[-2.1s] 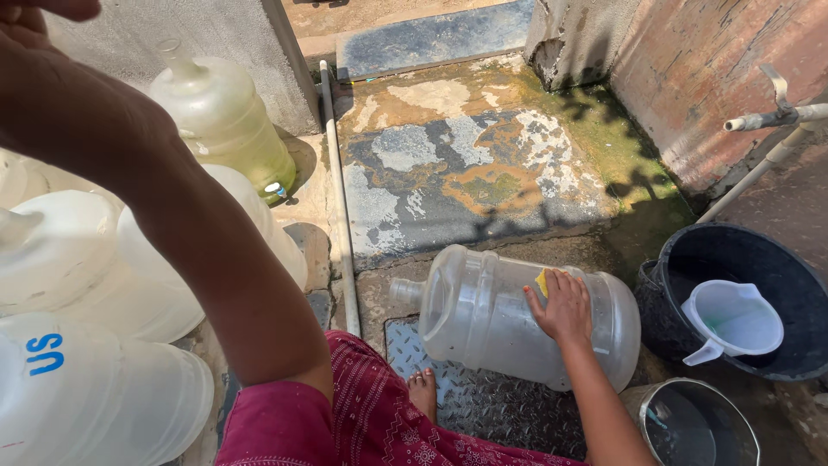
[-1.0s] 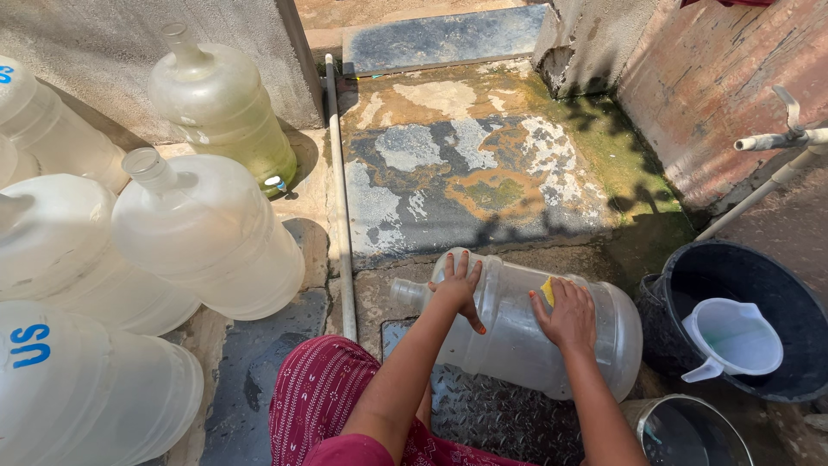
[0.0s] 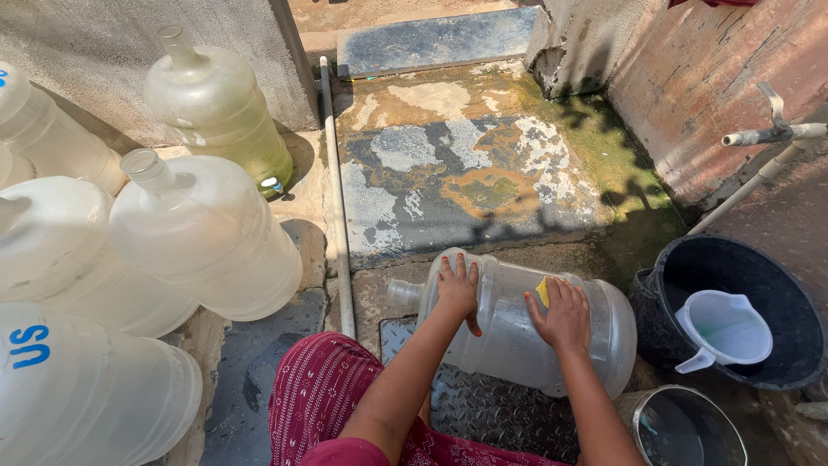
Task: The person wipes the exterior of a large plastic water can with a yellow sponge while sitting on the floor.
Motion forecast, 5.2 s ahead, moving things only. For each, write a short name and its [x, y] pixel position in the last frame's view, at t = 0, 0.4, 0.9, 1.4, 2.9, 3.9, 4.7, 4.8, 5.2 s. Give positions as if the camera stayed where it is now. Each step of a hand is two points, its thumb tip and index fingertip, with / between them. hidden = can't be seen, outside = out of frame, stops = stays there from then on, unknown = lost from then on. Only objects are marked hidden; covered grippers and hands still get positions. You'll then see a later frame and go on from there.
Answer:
left hand: [476, 335]/[471, 261] [482, 272]/[458, 218] outside [479, 184]/[472, 153] [487, 334]/[507, 266] [484, 343]/[504, 271] stops

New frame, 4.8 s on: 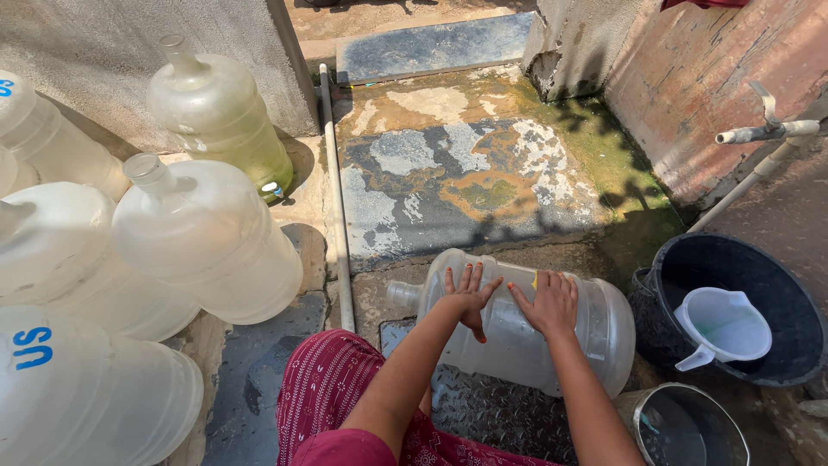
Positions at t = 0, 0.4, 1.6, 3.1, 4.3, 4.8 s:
left hand: [480, 345]/[499, 275] [483, 345]/[499, 275] [484, 345]/[499, 275] [460, 213]/[411, 168] [198, 95]/[187, 62] [517, 328]/[515, 273]
right hand: [511, 288]/[540, 275] [511, 287]/[541, 272] [516, 285]/[540, 272] [531, 281]/[542, 275] [527, 280]/[539, 275] [523, 292]/[533, 281]

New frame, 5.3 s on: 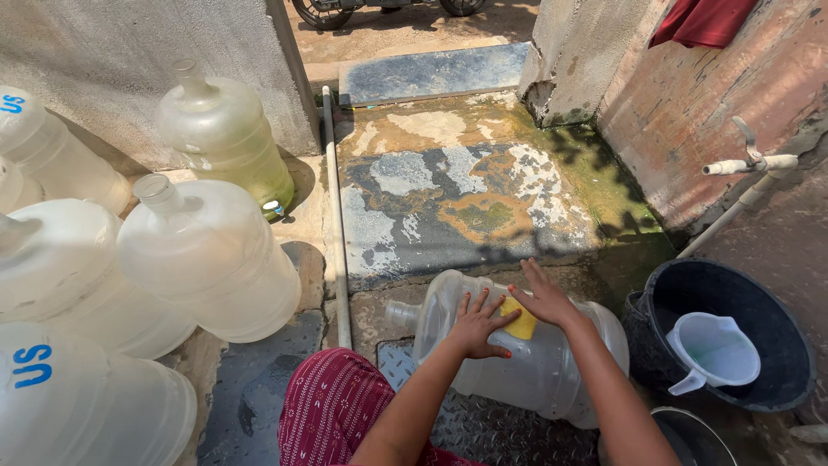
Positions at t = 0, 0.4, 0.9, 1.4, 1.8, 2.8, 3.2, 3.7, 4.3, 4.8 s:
left hand: [511, 361]/[519, 313] [514, 363]/[523, 315] [511, 360]/[510, 298] stops
right hand: [509, 289]/[519, 260] [732, 31]/[721, 13] [494, 312]/[508, 285] [499, 312]/[515, 289] [498, 312]/[514, 289] [498, 311]/[513, 289] [498, 311]/[514, 289] [499, 312]/[515, 288] [504, 314]/[517, 307] [509, 313]/[517, 308]

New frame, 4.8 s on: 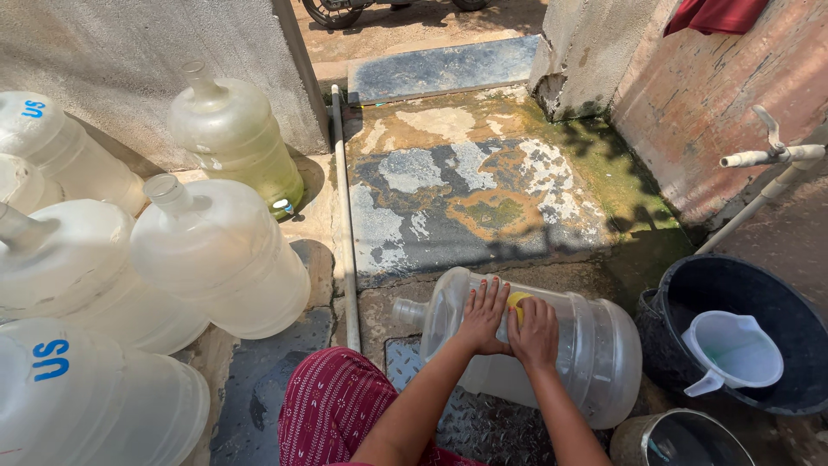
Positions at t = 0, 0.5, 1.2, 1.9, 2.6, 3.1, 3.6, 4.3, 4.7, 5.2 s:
left hand: [515, 352]/[504, 287] [514, 356]/[506, 294] [512, 354]/[505, 293] [436, 173]/[379, 169] [335, 117]/[283, 142] [132, 109]/[76, 141] [276, 69]/[207, 42] [412, 138]/[351, 122] [395, 146]/[346, 130] [403, 141]/[362, 115]
right hand: [512, 310]/[520, 305] [511, 310]/[521, 295] [509, 314]/[517, 308] [496, 305]/[518, 296] [499, 305]/[524, 290] [483, 303]/[508, 290] [494, 303]/[519, 289] [506, 302]/[514, 295] [508, 308]/[513, 302] [503, 311]/[511, 305]

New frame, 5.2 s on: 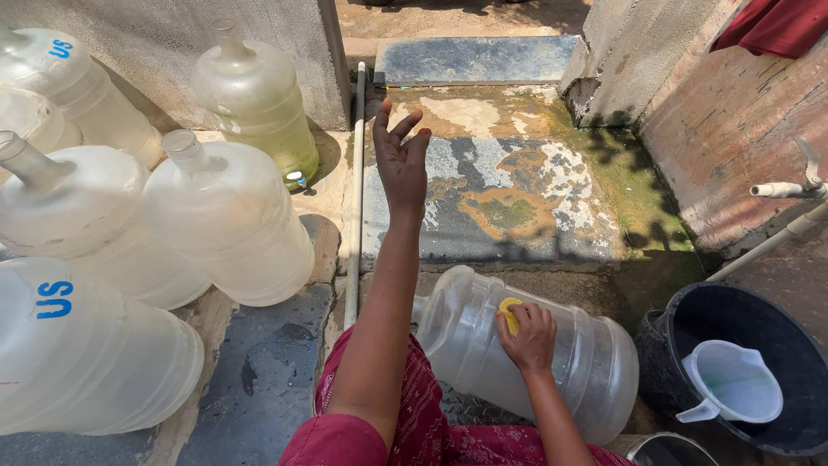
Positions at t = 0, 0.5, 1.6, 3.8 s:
yellow sponge: [511, 312] [530, 337] [509, 300] [490, 307]
left hand: [423, 131]/[385, 98] outside [566, 161]/[538, 113] [436, 3]/outside
right hand: [501, 316]/[510, 311] [510, 323]/[519, 311] [502, 306]/[507, 304] [484, 311]/[499, 308]

